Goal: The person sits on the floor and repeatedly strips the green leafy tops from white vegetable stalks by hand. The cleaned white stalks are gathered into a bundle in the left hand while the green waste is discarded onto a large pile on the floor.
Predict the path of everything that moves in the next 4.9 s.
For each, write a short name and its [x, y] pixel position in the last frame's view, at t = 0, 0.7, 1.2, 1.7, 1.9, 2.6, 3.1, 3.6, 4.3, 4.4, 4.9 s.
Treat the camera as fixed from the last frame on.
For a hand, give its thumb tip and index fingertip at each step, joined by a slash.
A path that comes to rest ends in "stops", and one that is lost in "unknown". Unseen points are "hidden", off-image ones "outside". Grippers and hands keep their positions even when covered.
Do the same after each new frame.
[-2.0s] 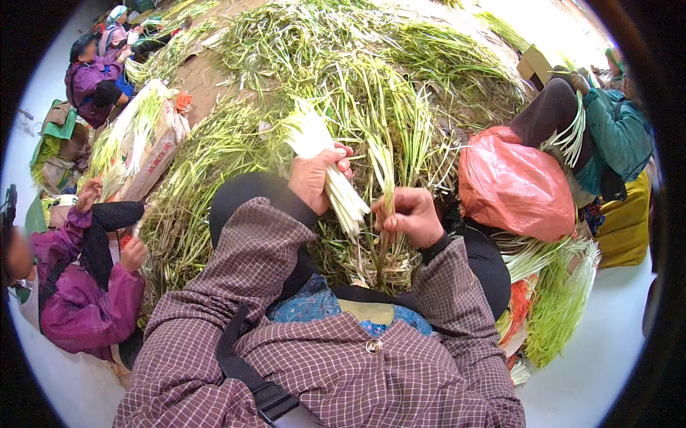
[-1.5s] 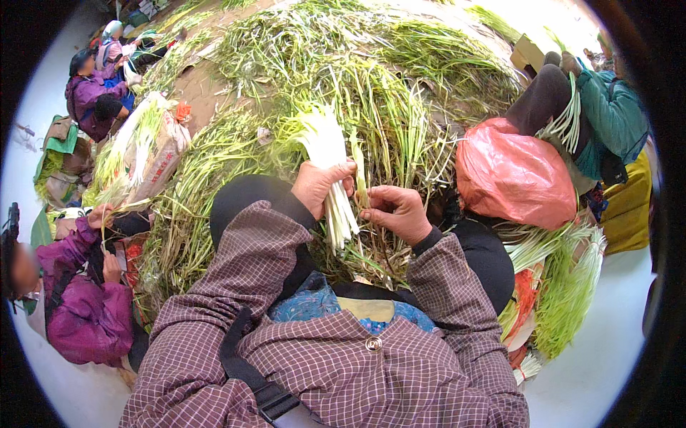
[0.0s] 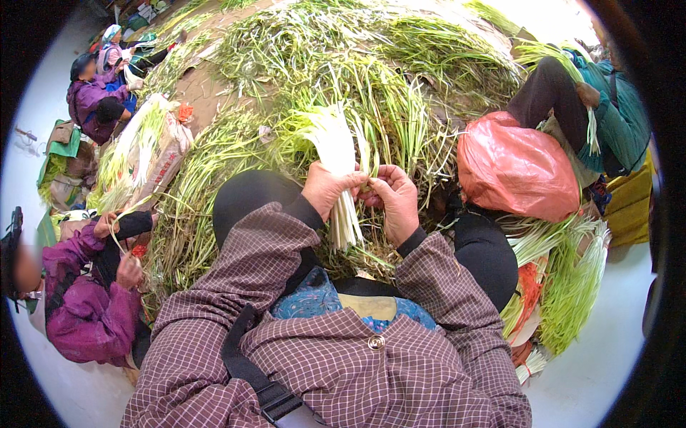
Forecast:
bundle of cleaned white stalks: [339, 177] [294, 152] [306, 160] [334, 172] [330, 170] [333, 173] [333, 172] [327, 174] [265, 151] [261, 149] [269, 156]
leafy vegetable stalk: [366, 184] [333, 173] [337, 172] [372, 177] [376, 177] [374, 185] [364, 182] [349, 186] [318, 178] [317, 177] [323, 171]
left hand: [364, 173]/[359, 168] [304, 118]/[310, 121] [321, 133]/[327, 131] [355, 169]/[355, 166] [352, 164]/[350, 163] [355, 167]/[353, 166] [356, 162]/[360, 162] [350, 166]/[348, 164] [267, 115]/[277, 118] [256, 110]/[268, 114] [272, 117]/[283, 122]
right hand: [373, 178]/[375, 173] [381, 254]/[380, 248] [391, 249]/[394, 238] [375, 182]/[377, 180] [405, 172]/[400, 170] [384, 181]/[377, 179] [366, 188]/[360, 190] [354, 191]/[354, 199] [383, 264]/[390, 262] [398, 271]/[404, 263] [392, 219]/[386, 209]

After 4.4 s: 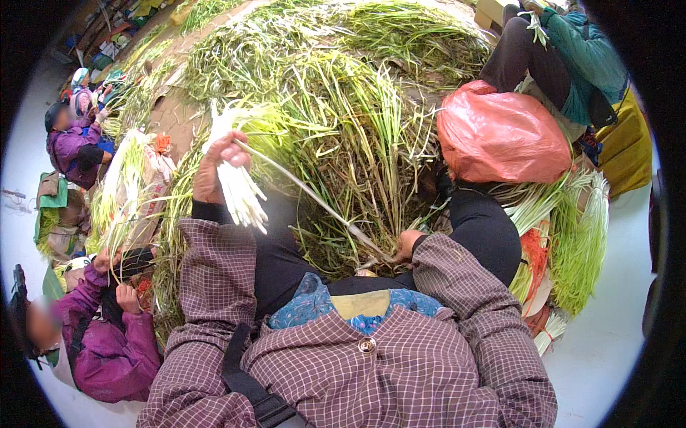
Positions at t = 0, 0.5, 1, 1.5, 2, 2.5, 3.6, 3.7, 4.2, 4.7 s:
bundle of cleaned white stalks: [234, 169] [243, 174] [240, 168] [265, 169] [228, 157] [256, 168] [307, 171] [306, 171] [304, 169] [291, 165]
leafy vegetable stalk: [298, 184] [299, 178] [293, 163] [283, 157] hidden hidden hidden hidden hidden hidden
leafy vegetable stalk: hidden hidden hidden hidden [376, 164] [362, 167] [342, 189] [341, 190] [334, 180] [322, 183]
left hand: [221, 132]/[234, 133] [238, 135]/[250, 137] [233, 135]/[244, 131] [270, 150]/[276, 126] [214, 146]/[211, 130] [247, 141]/[245, 131] [334, 164]/[327, 159] [333, 164]/[326, 159] [328, 161]/[323, 158] [313, 155]/[306, 149]
right hand: [399, 261]/[404, 252] [382, 212]/[373, 203] [348, 225]/[345, 239] [302, 189]/[301, 206] [374, 170]/[372, 164] [361, 172]/[358, 171] [340, 207]/[349, 198] [341, 205]/[348, 195] [354, 153]/[345, 160] [353, 259]/[356, 256]

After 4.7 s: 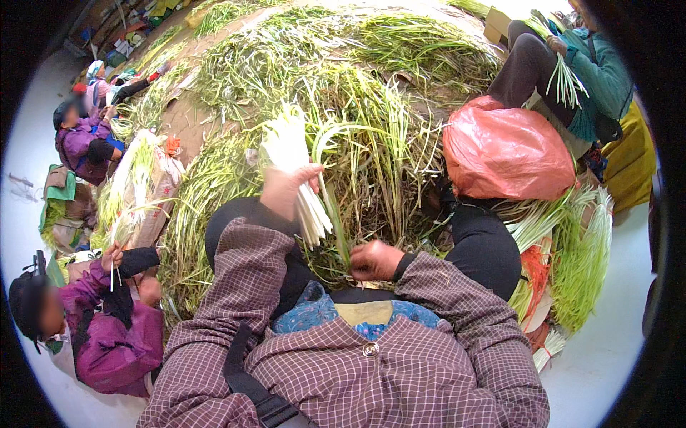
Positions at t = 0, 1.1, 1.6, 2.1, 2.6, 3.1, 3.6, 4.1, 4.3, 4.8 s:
bundle of cleaned white stalks: [297, 177] [320, 188] [315, 186] [306, 182] [326, 194] [287, 181] [235, 166] [252, 169] [274, 176] [288, 182]
leafy vegetable stalk: [326, 195] [353, 195] [363, 205] [349, 213] [352, 195] [327, 212] [304, 189] [296, 182] [320, 161] [314, 192]
left hand: [318, 167]/[312, 162] [346, 189]/[341, 186] [337, 190]/[334, 186] [330, 176]/[328, 172] [352, 202]/[353, 187] [299, 160]/[304, 158] [220, 135]/[229, 138] [240, 135]/[255, 137] [265, 139]/[284, 140] [292, 156]/[299, 151]
right hand: [354, 271]/[357, 268] [356, 198]/[354, 195] [363, 205]/[359, 205] [397, 179]/[389, 183] [375, 157]/[366, 158] [347, 237]/[343, 244] [392, 267]/[386, 264] [354, 228]/[341, 239] [357, 216]/[351, 233] [348, 227]/[347, 241]

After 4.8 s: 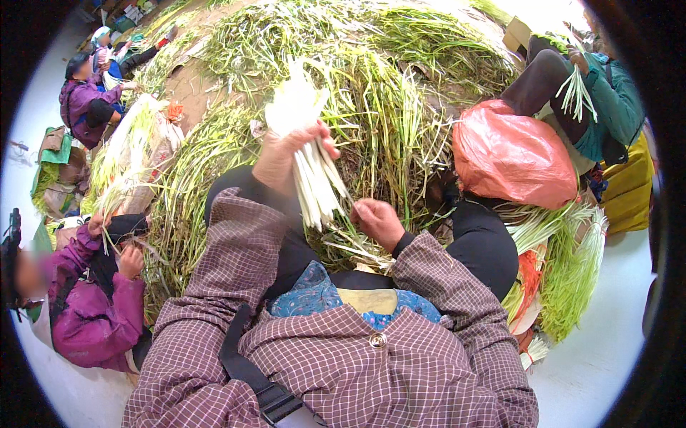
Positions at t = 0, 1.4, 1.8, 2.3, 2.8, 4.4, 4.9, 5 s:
bundle of cleaned white stalks: [304, 152] [294, 148] [314, 157] [325, 163] [305, 155] [308, 149] [330, 162] [331, 164]
leafy vegetable stalk: hidden [363, 188] [357, 186] [352, 182] [345, 183] [372, 176] [358, 173] [358, 173]
left hand: [313, 125]/[319, 122] [308, 123]/[306, 118] [340, 148]/[338, 141] [350, 161]/[345, 152] [325, 141]/[322, 134] [332, 134]/[328, 129] [356, 160]/[352, 154] [357, 161]/[353, 155]
right hand: [353, 208]/[350, 222] [361, 204]/[356, 201] [355, 208]/[354, 199] [359, 185]/[359, 180] [372, 205]/[367, 209] [371, 183]/[365, 183] [361, 184]/[356, 190] [363, 182]/[358, 187]

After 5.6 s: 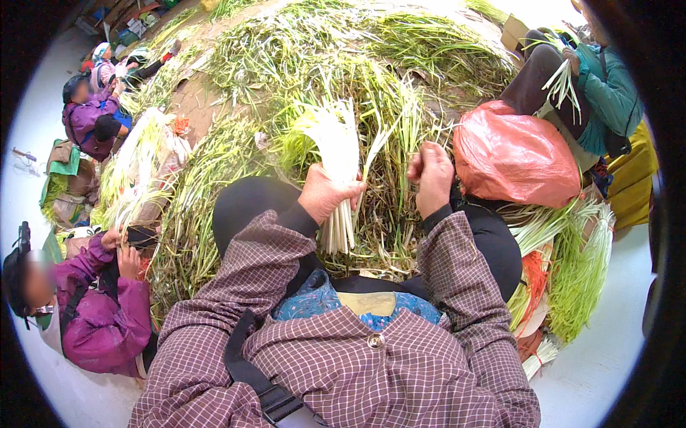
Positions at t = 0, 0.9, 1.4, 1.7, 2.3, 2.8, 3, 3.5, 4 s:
bundle of cleaned white stalks: [340, 179] [345, 183] [350, 185] [349, 186] [343, 181] [339, 180] [337, 177] [340, 183] [292, 157]
leafy vegetable stalk: [363, 180] [370, 181] [370, 193] [371, 196] [378, 188] [382, 184] [390, 184] [362, 174] [330, 174]
left hand: [364, 186]/[360, 179] [366, 196]/[364, 188] [365, 205]/[364, 196] [366, 204]/[365, 197] [368, 192]/[364, 184] [363, 185]/[361, 180] [358, 181]/[358, 176] [363, 184]/[363, 177] [304, 133]/[307, 131]
right hand: [427, 147]/[419, 150] [386, 156]/[384, 160] [418, 138]/[415, 143] [432, 142]/[438, 142] [463, 157]/[446, 155] [400, 173]/[391, 172] [424, 162]/[412, 161] [369, 177]/[363, 177] [369, 233]/[372, 240]

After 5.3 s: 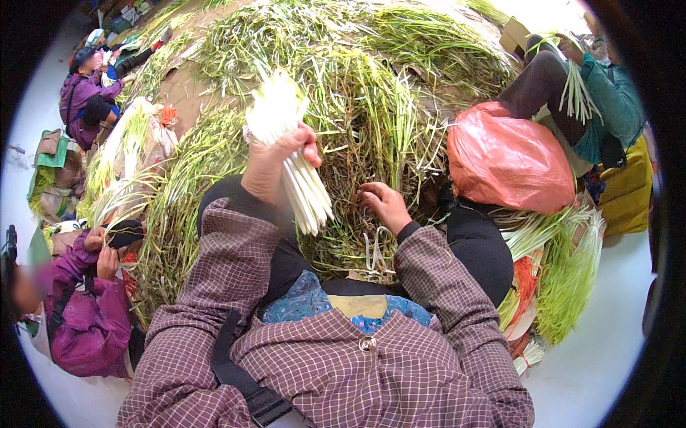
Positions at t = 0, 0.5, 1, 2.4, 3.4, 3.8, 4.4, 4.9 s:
bundle of cleaned white stalks: [292, 155] [294, 159] [298, 162] [319, 178] [323, 177] [335, 185] [320, 178] [293, 172]
leafy vegetable stalk: hidden [382, 190] [380, 176] [350, 196] [355, 179] [358, 190] [357, 189] [355, 182]
left hand: [306, 132]/[308, 129] [305, 135]/[309, 134] [314, 138]/[315, 135] [344, 171]/[339, 167] [348, 172]/[347, 168] [359, 189]/[356, 184] [343, 170]/[342, 170] [315, 160]/[316, 151]
right hand: [366, 191]/[364, 190] [378, 194]/[384, 197] [376, 179]/[377, 182] [359, 186]/[350, 188] [385, 201]/[387, 189] [367, 177]/[363, 179] [402, 177]/[395, 180] [457, 180]/[455, 186]

